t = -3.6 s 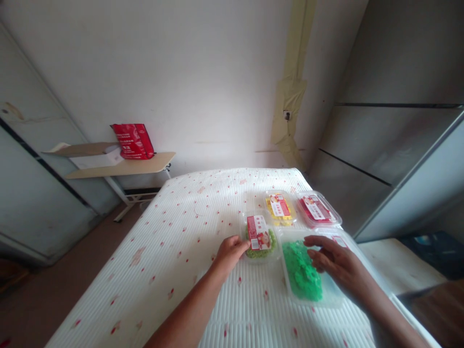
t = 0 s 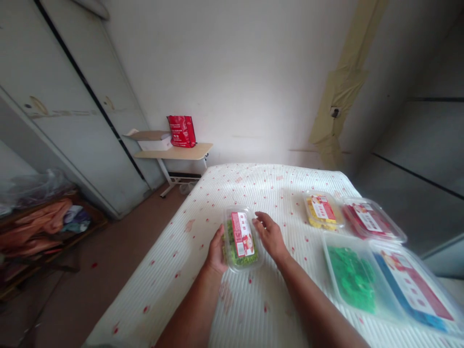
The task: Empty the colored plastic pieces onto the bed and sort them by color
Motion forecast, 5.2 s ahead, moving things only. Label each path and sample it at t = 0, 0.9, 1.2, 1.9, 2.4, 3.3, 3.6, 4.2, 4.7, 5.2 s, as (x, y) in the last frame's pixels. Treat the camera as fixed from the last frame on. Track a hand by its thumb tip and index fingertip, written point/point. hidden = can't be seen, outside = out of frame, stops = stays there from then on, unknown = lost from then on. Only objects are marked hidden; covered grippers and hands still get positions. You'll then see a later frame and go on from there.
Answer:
labeled clear box of lime green pieces: (241, 239) (241, 240) (243, 240) (208, 206) (210, 190) stops
clear tub of bright green pieces: (354, 276) (354, 276) (354, 276) (354, 276) (354, 276) (301, 256) (231, 237) (197, 218) (194, 223) (194, 223)
labeled clear box of yellow pieces: (322, 211) (322, 211) (322, 211) (322, 211) (322, 211) (322, 211) (322, 211) (322, 211) (313, 209) (296, 209)
left hand: (225, 225)/(238, 224) (228, 226)/(239, 225) (228, 223)/(241, 223) (201, 213)/(193, 205) (204, 195)/(193, 189) (200, 212)/(197, 206) (199, 216)/(202, 217) (180, 227)/(183, 218) stops
right hand: (256, 220)/(254, 215) (254, 211)/(251, 213) (254, 211)/(251, 213) (227, 190)/(224, 192) (247, 244)/(238, 229) (300, 291)/(283, 276) (229, 258)/(217, 251) (180, 245)/(174, 237) (293, 206)/(303, 192) (279, 204)/(288, 200)

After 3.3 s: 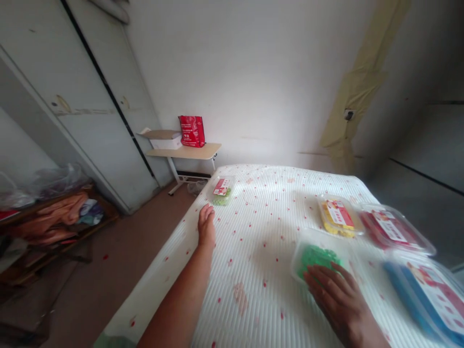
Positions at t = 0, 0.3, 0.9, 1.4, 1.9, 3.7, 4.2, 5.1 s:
clear tub of bright green pieces: (319, 263) (245, 238) (210, 217) (207, 222) stops
labeled clear box of yellow pieces: (338, 217) (338, 217) (338, 217) (329, 214) (310, 214) (245, 193) stops
labeled clear box of blue pieces: (434, 299) (434, 299) (434, 299) (434, 299) (434, 299) (419, 296) (258, 233) (238, 226)
left hand: (213, 211)/(210, 205) (213, 215)/(215, 217) (194, 225)/(196, 216) (195, 224)/(197, 216) (194, 223)/(195, 215) (193, 223)/(195, 216) (192, 225)/(194, 216) (189, 222)/(192, 216)
right hand: (321, 299)/(303, 282) (245, 260)/(233, 252) (194, 243)/(188, 235) (308, 210)/(319, 195) (293, 207)/(302, 203) (455, 312)/(451, 318) (267, 238)/(269, 229) (429, 219)/(437, 220)

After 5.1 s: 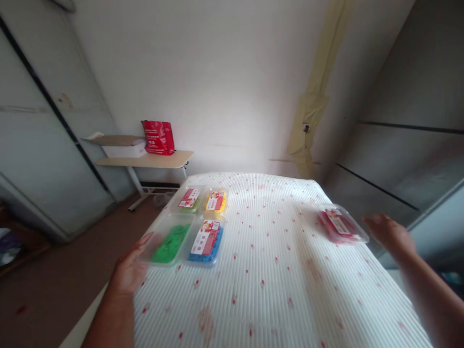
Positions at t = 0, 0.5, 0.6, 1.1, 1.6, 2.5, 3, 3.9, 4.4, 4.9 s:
clear plastic tub for red pieces: (341, 226) (297, 260) (283, 270) (167, 322) (167, 310) (239, 322) (276, 254) (264, 248) (251, 243) (250, 234)
clear labeled lid of the red pieces' tub: (341, 222) (297, 257) (285, 266) (168, 319) (167, 308) (239, 322) (276, 252) (266, 246) (255, 239) (257, 230)
bunch of red plastic pieces: (339, 227) (295, 260) (282, 270) (169, 323) (169, 311) (241, 324) (274, 256) (263, 248) (249, 244) (249, 234)
left hand: (146, 244)/(152, 235) (141, 246)/(149, 237) (139, 247)/(149, 237) (112, 270)/(128, 255) (104, 291)/(115, 273) (213, 346)/(205, 294) (258, 230)/(256, 227) (244, 231)/(261, 226) (238, 223)/(253, 224) (244, 226)/(251, 222)

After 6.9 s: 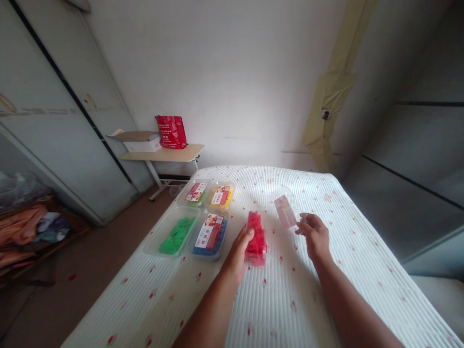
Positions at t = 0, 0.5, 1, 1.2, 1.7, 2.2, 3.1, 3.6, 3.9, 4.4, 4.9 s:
clear plastic tub for red pieces: (254, 238) (270, 241) (250, 225) (247, 224) (249, 226) (253, 226) (346, 206) (303, 206) (290, 204) (281, 207) (281, 207)
clear labeled lid of the red pieces' tub: (286, 212) (288, 212) (300, 201) (303, 203) (307, 210) (311, 210) (311, 210) (311, 210) (311, 210) (310, 209) (315, 211)
bunch of red plastic pieces: (254, 240) (276, 264) (272, 257) stops
left hand: (253, 231)/(256, 226) (266, 247)/(254, 217) (235, 226)/(239, 210) (227, 225)/(238, 212) (226, 226)/(243, 216) (229, 227)/(246, 216) (248, 234)/(252, 228) (255, 237)/(257, 230) (253, 236)/(254, 229) (253, 237)/(255, 231) (256, 240)/(256, 232)
right hand: (299, 221)/(301, 217) (301, 222)/(304, 220) (308, 218)/(313, 215) (310, 218)/(317, 216) (320, 220)/(326, 217) (279, 259)/(269, 233) (355, 223)/(362, 224) (318, 227)/(319, 220) (290, 219)/(294, 216) (299, 227)/(300, 212) (319, 225)/(319, 229)

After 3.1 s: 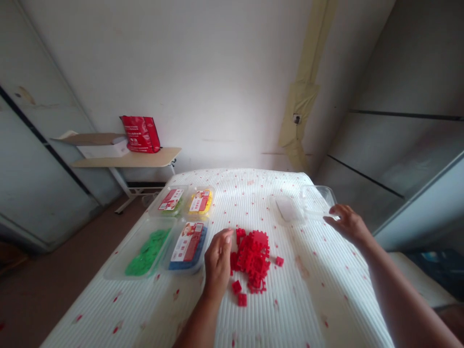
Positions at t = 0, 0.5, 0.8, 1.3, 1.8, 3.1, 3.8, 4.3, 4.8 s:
labeled clear box of blue pieces: (188, 246) (188, 246) (188, 246) (188, 246) (188, 246) (192, 244) (222, 243) stops
clear plastic tub for red pieces: (318, 202) (281, 206) (270, 204) (262, 208) (262, 208) (262, 208) (262, 208) (284, 198) (313, 199)
clear labeled lid of the red pieces' tub: (289, 209) (289, 209) (289, 209) (288, 208) (292, 209) outside (176, 324) (181, 312) (178, 315)
left hand: (229, 240)/(234, 233) (236, 242)/(238, 235) (234, 242)/(235, 234) (235, 242)/(236, 235) (237, 245)/(237, 236) outside/(158, 332) (161, 312)/(166, 294) (162, 313)/(167, 296) unknown
right hand: (325, 217)/(331, 217) (295, 225)/(296, 217) (270, 219)/(274, 216) (279, 226)/(279, 211) (296, 222)/(297, 225) (197, 271)/(199, 270) (245, 246)/(242, 236) (291, 212)/(289, 211) (324, 214)/(321, 202)

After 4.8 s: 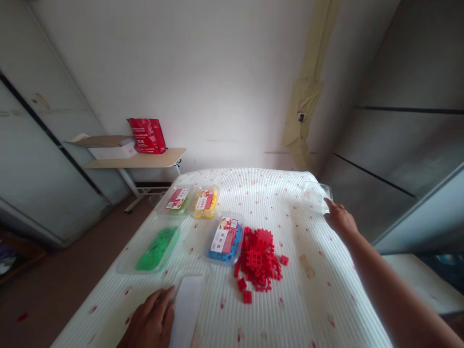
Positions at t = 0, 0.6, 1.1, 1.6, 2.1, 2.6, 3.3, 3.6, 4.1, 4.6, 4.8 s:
labeled clear box of blue pieces: (225, 240) (227, 236) (233, 220) (247, 232) (240, 234) (220, 237) (230, 243) stops
clear labeled lid of the red pieces' tub: (186, 309) (184, 312) (189, 302) (192, 290) (186, 273) stops
right hand: (329, 213)/(326, 201) (228, 263)/(227, 263) (250, 241)/(243, 236) (269, 260)/(260, 253) (263, 268)/(253, 261) (223, 278)/(223, 264) (224, 279)/(230, 283) (225, 284)/(235, 284) (229, 276)/(235, 281) (234, 269)/(231, 274) (236, 261)/(232, 265)

